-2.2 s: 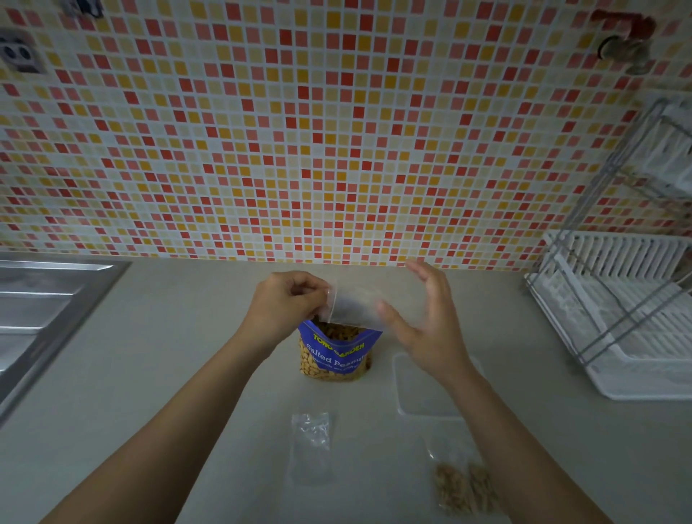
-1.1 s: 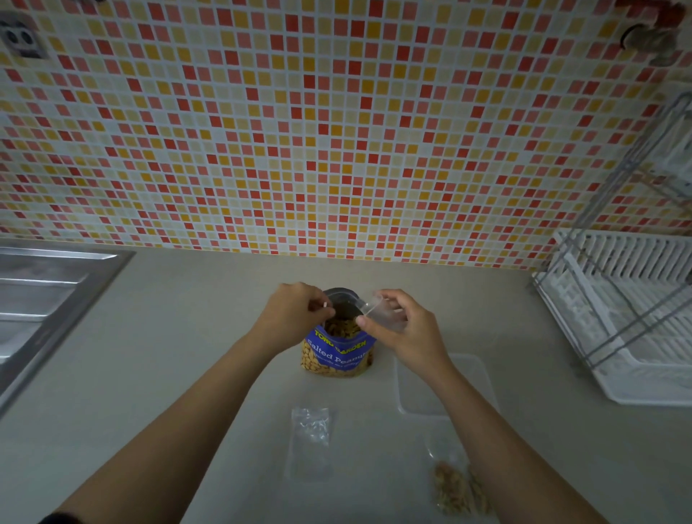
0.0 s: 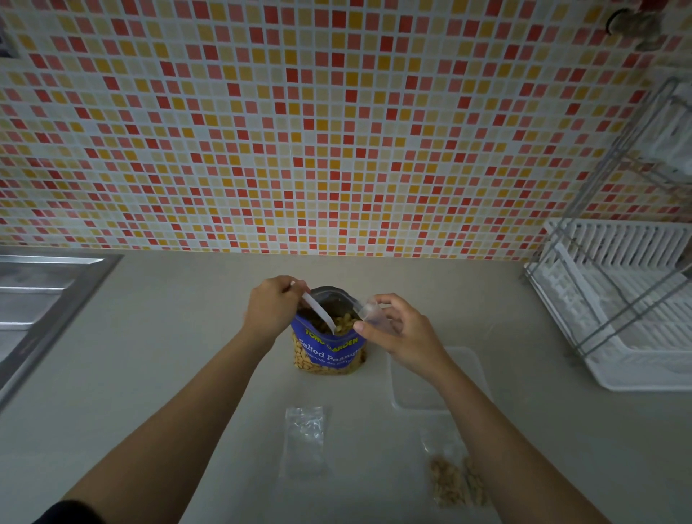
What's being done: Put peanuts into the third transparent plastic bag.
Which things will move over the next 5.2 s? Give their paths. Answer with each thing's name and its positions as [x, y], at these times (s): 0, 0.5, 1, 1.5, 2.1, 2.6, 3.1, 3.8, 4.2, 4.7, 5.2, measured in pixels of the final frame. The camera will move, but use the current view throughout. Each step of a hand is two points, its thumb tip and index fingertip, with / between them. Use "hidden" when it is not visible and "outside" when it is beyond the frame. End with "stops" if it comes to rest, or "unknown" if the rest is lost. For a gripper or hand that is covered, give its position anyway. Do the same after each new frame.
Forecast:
white plastic spoon: [319, 310] [297, 298] [297, 274] [305, 249] [316, 312] [321, 307] [298, 299] [320, 259] [296, 250] [284, 301] [291, 302]
small clear zip bag: [376, 314] [377, 311] [354, 308] [347, 302] [373, 305] [376, 309] [377, 313] [351, 300] [365, 311] [391, 336] [409, 358]
left hand: [295, 280]/[307, 291] [256, 271]/[270, 280] [256, 238]/[270, 247] [279, 204]/[286, 214] [301, 284]/[308, 296] [291, 278]/[302, 286] [252, 273]/[266, 279] [309, 224]/[313, 232] [264, 217]/[279, 224] [293, 297]/[277, 279] [397, 373]/[396, 363]
right hand: [355, 326]/[367, 303] [352, 321]/[369, 291] [329, 321]/[348, 291] [325, 308]/[345, 285] [350, 306]/[369, 290] [355, 304]/[372, 291] [353, 317]/[372, 293] [326, 300]/[346, 283] [342, 298]/[364, 295] [373, 296]/[411, 315] [398, 321]/[403, 323]

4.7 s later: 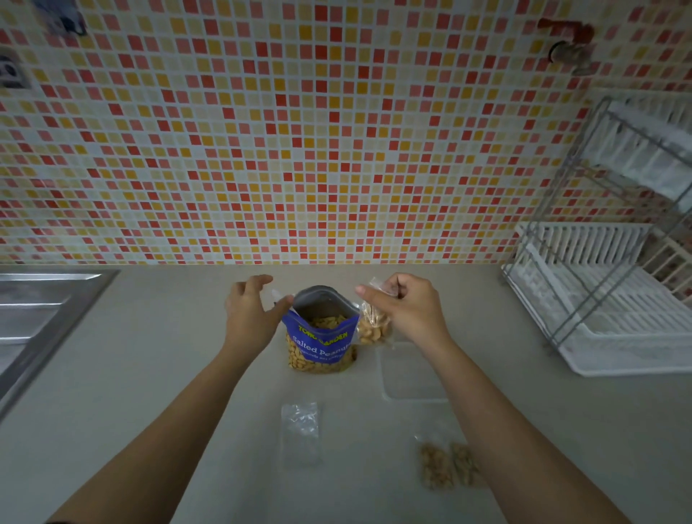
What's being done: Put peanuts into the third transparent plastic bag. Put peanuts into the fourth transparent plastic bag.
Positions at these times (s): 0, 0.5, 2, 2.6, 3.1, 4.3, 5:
small clear zip bag: [374, 318] [391, 338] [397, 452] stops
small clear zip bag: [301, 432] [301, 432] [301, 432] [306, 419] [306, 393] [335, 290] [334, 278]
left hand: [287, 295]/[271, 280] [383, 357]/[382, 349] [323, 437]/[318, 422] [290, 422]/[289, 401] [294, 392]/[292, 396] [303, 281]/[307, 286] [299, 270]/[304, 266]
right hand: [359, 287]/[392, 302] [381, 308]/[387, 312] [373, 424]/[373, 419] [313, 433]/[316, 406] [314, 405]/[320, 392] [355, 293]/[375, 261] [342, 283]/[367, 243]

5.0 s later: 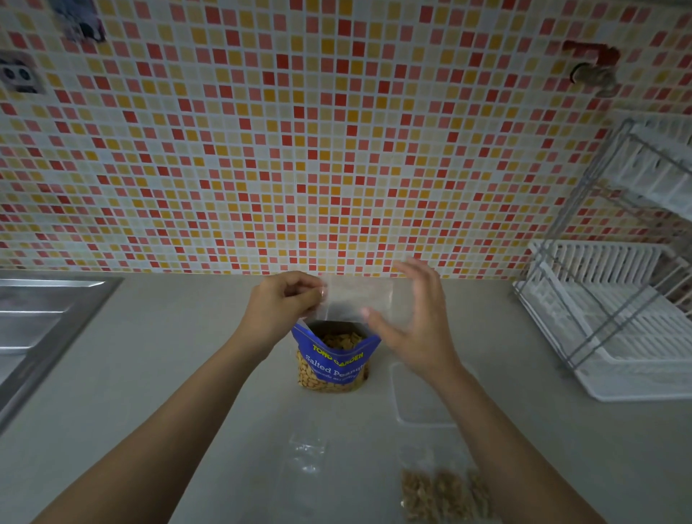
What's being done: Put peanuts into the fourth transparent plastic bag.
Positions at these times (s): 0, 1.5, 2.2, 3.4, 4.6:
white plastic spoon: hidden [329, 331] [331, 330] [306, 313] [318, 331]
small clear zip bag: [358, 300] [378, 312] [377, 337] [382, 328] [370, 328]
left hand: [318, 289]/[324, 285] [326, 311]/[325, 308] [315, 305]/[318, 319] [271, 288]/[278, 298] [315, 304]/[311, 323]
right hand: [366, 306]/[391, 264] [353, 319]/[369, 287] [359, 341]/[372, 318] [359, 335]/[375, 303] [351, 328]/[367, 307]

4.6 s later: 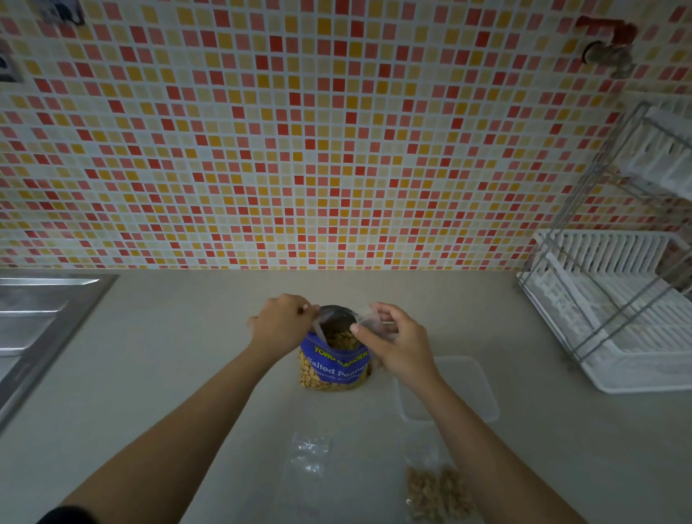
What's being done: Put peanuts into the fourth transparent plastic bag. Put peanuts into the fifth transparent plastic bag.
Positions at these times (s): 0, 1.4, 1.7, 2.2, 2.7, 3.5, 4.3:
white plastic spoon: [320, 331] [327, 273] [304, 274] [310, 332] stops
small clear zip bag: [374, 326] [357, 317] [375, 340] [430, 362] [436, 429] [416, 511] [398, 477]
left hand: [316, 302]/[313, 321] [315, 239]/[308, 247] [275, 242]/[286, 260] [302, 311]/[287, 300] [374, 392]/[378, 391] [376, 488]/[365, 470] [301, 449]/[303, 434]
right hand: [354, 327]/[370, 304] [334, 310]/[358, 285] [348, 315]/[370, 301] [382, 297]/[408, 311] [391, 348]/[390, 346] [403, 456]/[400, 448] [320, 456]/[322, 438]

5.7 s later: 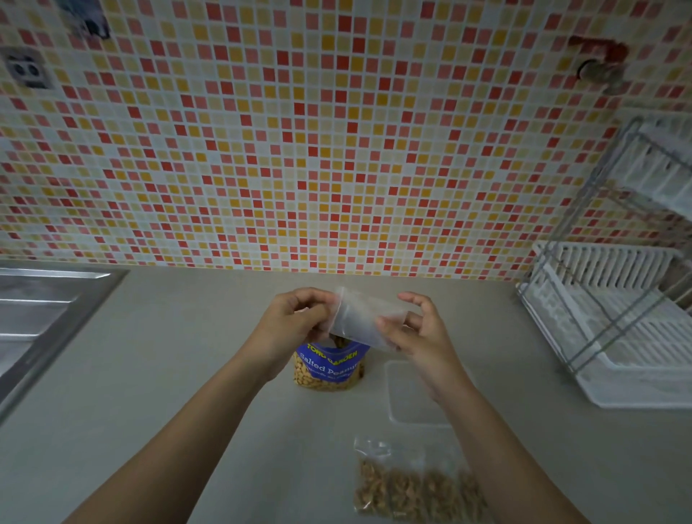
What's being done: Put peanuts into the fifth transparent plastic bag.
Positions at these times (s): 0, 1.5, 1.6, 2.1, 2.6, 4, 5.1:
white plastic spoon: hidden hidden hidden [327, 328] [313, 329] [300, 296] [329, 325]
small clear zip bag: [364, 320] [361, 320] [363, 318] [366, 322] [372, 332] [364, 325] [376, 337]
left hand: [328, 307]/[339, 307] [342, 305]/[336, 289] [336, 296]/[331, 283] [329, 310]/[328, 309] [312, 298]/[306, 317] [261, 262]/[274, 275] [314, 296]/[317, 316]
right hand: [374, 318]/[392, 292] [336, 335]/[349, 294] [340, 327]/[353, 294] [343, 332]/[355, 309] [352, 339]/[362, 320] [342, 337]/[357, 302] [361, 332]/[368, 319]

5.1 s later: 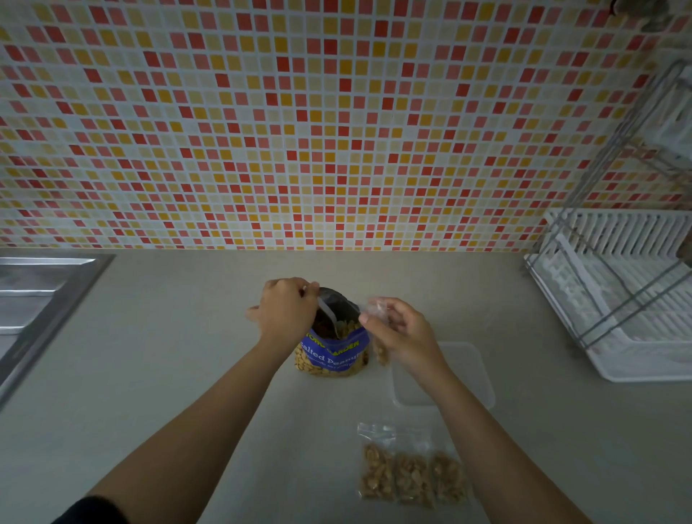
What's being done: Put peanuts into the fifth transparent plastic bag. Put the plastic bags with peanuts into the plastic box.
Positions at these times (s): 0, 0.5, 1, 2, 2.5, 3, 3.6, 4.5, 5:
white plastic spoon: [327, 310] [322, 309] [300, 302] [291, 260] [289, 304] stops
small clear zip bag: [377, 325] [378, 326] [378, 318] [359, 312] [366, 324] [342, 379] [330, 449] [330, 457] [330, 457]
left hand: [309, 279]/[313, 301] [294, 277]/[304, 293] [253, 269]/[267, 280] [244, 223]/[257, 235] [300, 295]/[275, 278] [331, 394]/[334, 389] [319, 455]/[313, 440] [452, 474]/[460, 451] [464, 469]/[467, 448]
right hand: [361, 318]/[368, 303] [363, 322]/[371, 302] [354, 324]/[369, 293] [336, 308]/[354, 293] [352, 289]/[375, 298] [334, 356]/[348, 347] [350, 417]/[350, 418] [503, 453]/[495, 430] [495, 444]/[492, 443]

